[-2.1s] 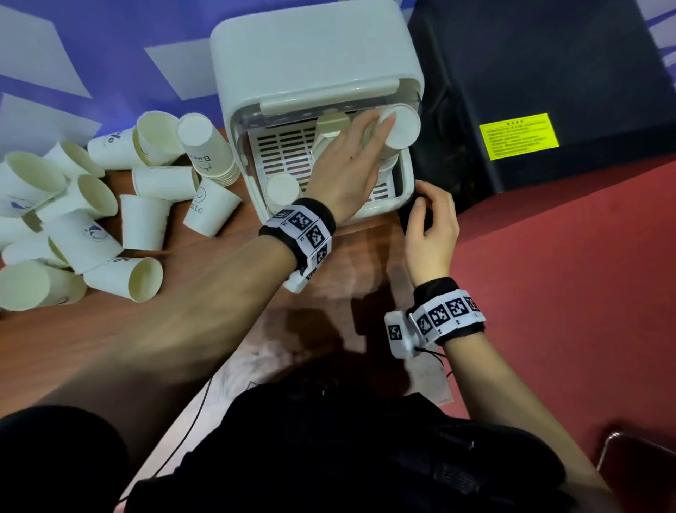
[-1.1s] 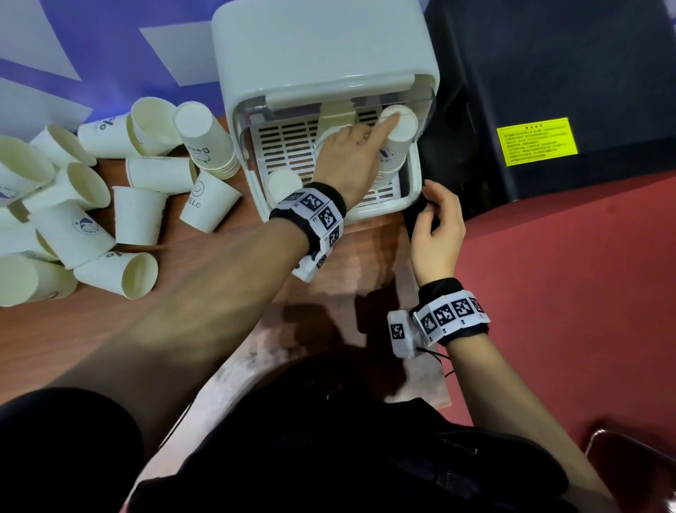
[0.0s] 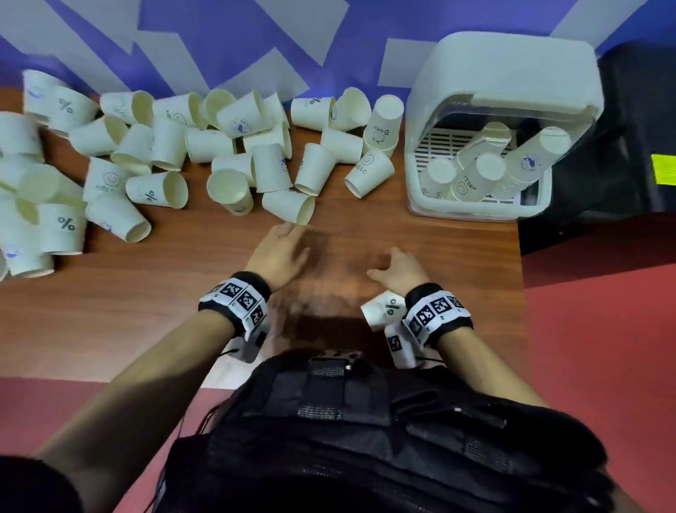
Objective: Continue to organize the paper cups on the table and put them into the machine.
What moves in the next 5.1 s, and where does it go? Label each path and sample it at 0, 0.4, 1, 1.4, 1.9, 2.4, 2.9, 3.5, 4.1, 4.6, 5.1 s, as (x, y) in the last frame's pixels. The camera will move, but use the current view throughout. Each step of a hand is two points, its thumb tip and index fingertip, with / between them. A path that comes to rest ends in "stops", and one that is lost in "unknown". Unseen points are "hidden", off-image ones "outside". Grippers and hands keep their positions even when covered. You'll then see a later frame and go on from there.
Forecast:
white paper cup with percent sign: (383, 310) (381, 366) (348, 296) (341, 235) (338, 222) (337, 242) (362, 253) (470, 216) (494, 141) (516, 139) (504, 134)
white paper cup with percent sign: (288, 206) (288, 206) (288, 206) (291, 207) (298, 209) (300, 220) (311, 227) (397, 198) (425, 157) (433, 160) (426, 161)
left hand: (305, 250)/(310, 229) (308, 264)/(321, 247) (282, 259)/(296, 245) (274, 227)/(285, 202) (277, 213)/(298, 187) (289, 237)/(288, 199) (297, 241)/(295, 206) (393, 214)/(382, 180) (421, 173)/(409, 138) (426, 177)/(416, 144) (420, 177)/(407, 147)
right hand: (368, 271)/(385, 256) (391, 339)/(390, 323) (377, 286)/(359, 276) (364, 245)/(349, 228) (339, 239)/(351, 209) (324, 255)/(351, 211) (350, 247)/(383, 231) (466, 213)/(500, 198) (488, 155)/(517, 136) (510, 147)/(529, 138) (501, 135)/(512, 132)

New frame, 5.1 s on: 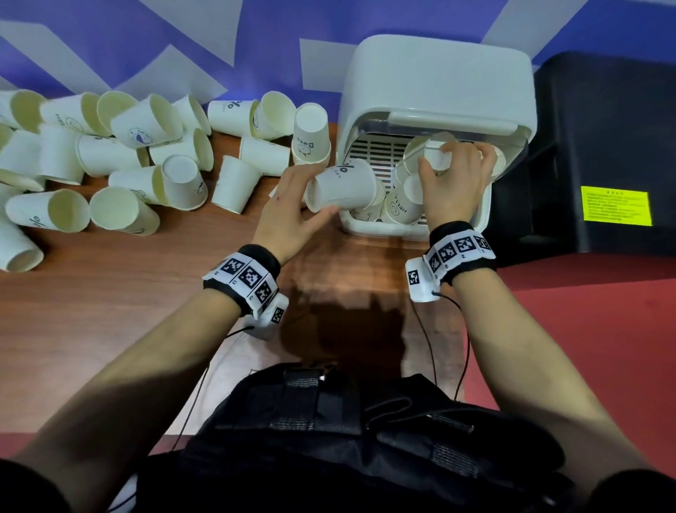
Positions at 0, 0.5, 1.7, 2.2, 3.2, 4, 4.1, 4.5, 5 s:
white paper cup with percent sign: (342, 186) (345, 184) (416, 149) (429, 150) (422, 155) stops
white paper cup with blue logo: (15, 248) (15, 248) (15, 248) (15, 248) (15, 248) (15, 248) (15, 248) (15, 248) (28, 253)
left hand: (334, 206)/(320, 170) (335, 204)/(326, 166) (404, 175)/(424, 162) (407, 190)/(436, 162) (350, 239)/(344, 209) (87, 270)/(81, 239) (60, 272)/(57, 242) outside outside/(27, 239)
right hand: (428, 156)/(443, 150) (415, 157)/(426, 161) (453, 231)/(445, 216) (455, 236)/(448, 219) (408, 242)/(415, 220) (137, 255)/(141, 230) (109, 257)/(115, 232) (37, 233)/(45, 208) (45, 237)/(51, 197)

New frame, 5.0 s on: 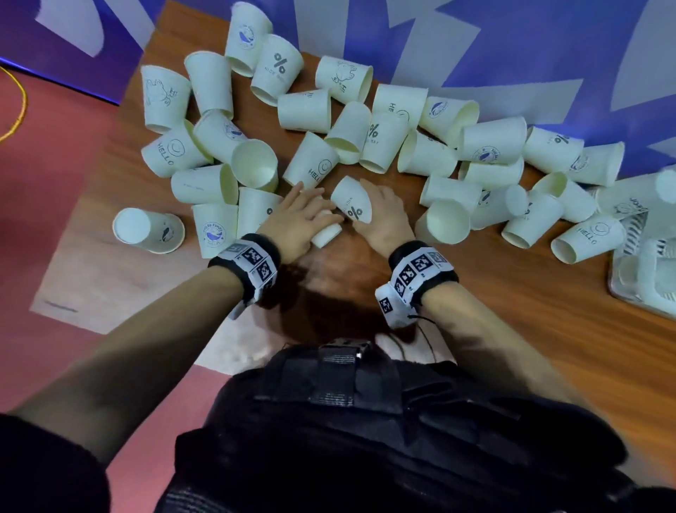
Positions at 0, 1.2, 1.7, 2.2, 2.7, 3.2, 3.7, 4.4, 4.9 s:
white paper cup with percent sign: (353, 200) (502, 255) (664, 316) outside outside outside outside outside outside
white paper cup with blue logo: (320, 230) (422, 233) (596, 289) outside outside outside outside outside outside
left hand: (298, 242)/(335, 220) (454, 250)/(440, 181) (651, 313)/(642, 247) outside outside outside outside outside outside
right hand: (353, 223)/(361, 184) (497, 264)/(547, 244) outside outside outside outside outside outside outside

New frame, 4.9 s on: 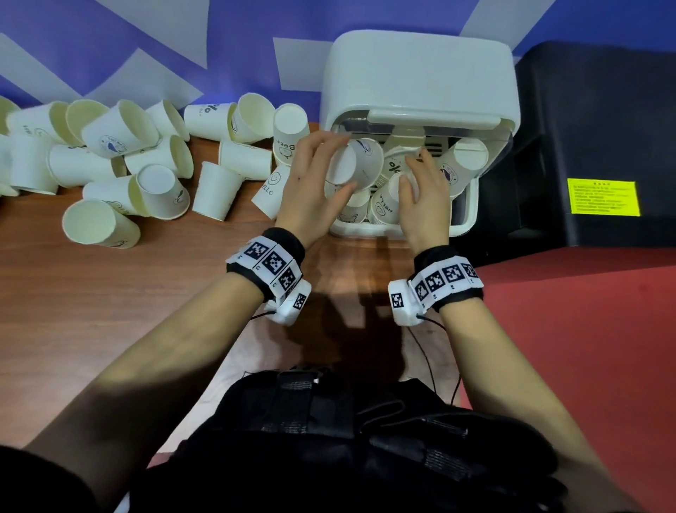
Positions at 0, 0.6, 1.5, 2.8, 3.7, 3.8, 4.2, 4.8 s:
left hand: (352, 180)/(343, 140) (356, 184)/(367, 155) (358, 194)/(342, 172) (119, 265)/(113, 240) outside outside outside outside
right hand: (406, 178)/(406, 159) (422, 203)/(426, 181) (415, 211)/(419, 192) (195, 252)/(199, 225) outside outside outside outside

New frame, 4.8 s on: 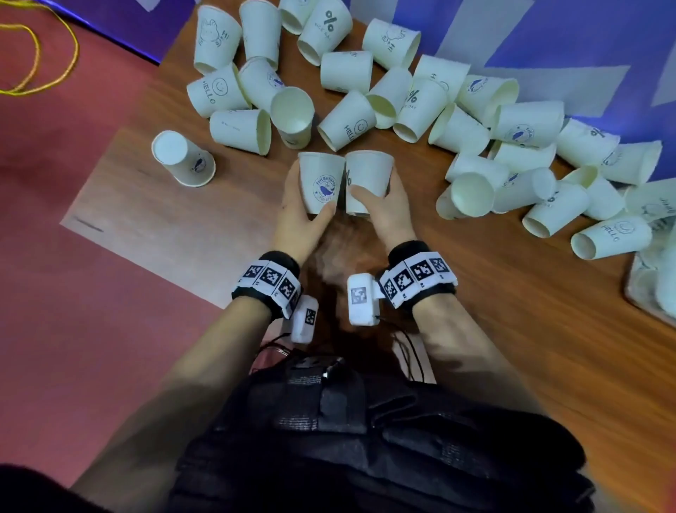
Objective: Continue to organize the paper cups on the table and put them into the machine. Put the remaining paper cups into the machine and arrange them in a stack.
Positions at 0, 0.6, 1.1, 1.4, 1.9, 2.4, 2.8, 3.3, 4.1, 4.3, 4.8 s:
white paper cup with blue logo: (321, 182) (441, 188) (624, 259) outside outside outside outside outside outside stops
white paper cup with percent sign: (368, 181) (541, 222) outside outside outside outside outside outside outside outside outside
left hand: (332, 203)/(302, 165) (445, 210)/(419, 180) (630, 283)/(605, 255) outside/(665, 276) outside outside outside outside outside outside outside
right hand: (345, 187)/(372, 167) (560, 230)/(564, 229) outside outside outside outside outside outside outside outside outside

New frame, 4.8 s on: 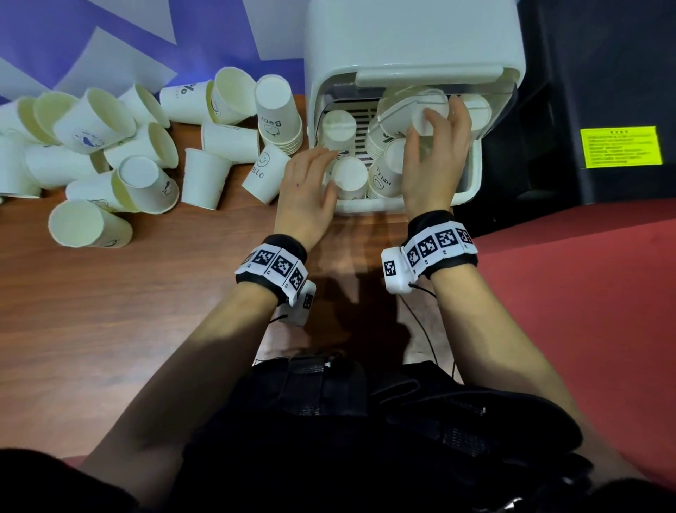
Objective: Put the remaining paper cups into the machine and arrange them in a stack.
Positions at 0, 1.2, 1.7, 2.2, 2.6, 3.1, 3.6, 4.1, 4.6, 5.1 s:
white paper cup with percent sign: (412, 111) (393, 113) (393, 113) hidden hidden hidden hidden hidden hidden hidden
white paper cup with blue logo: outside outside outside outside outside outside outside outside (11, 270) outside
left hand: (329, 182)/(331, 154) (267, 219)/(267, 184) (91, 295)/(76, 260) outside outside outside outside outside outside outside
right hand: (415, 133)/(422, 117) (357, 193)/(360, 150) (128, 271)/(127, 231) outside outside outside outside outside outside outside

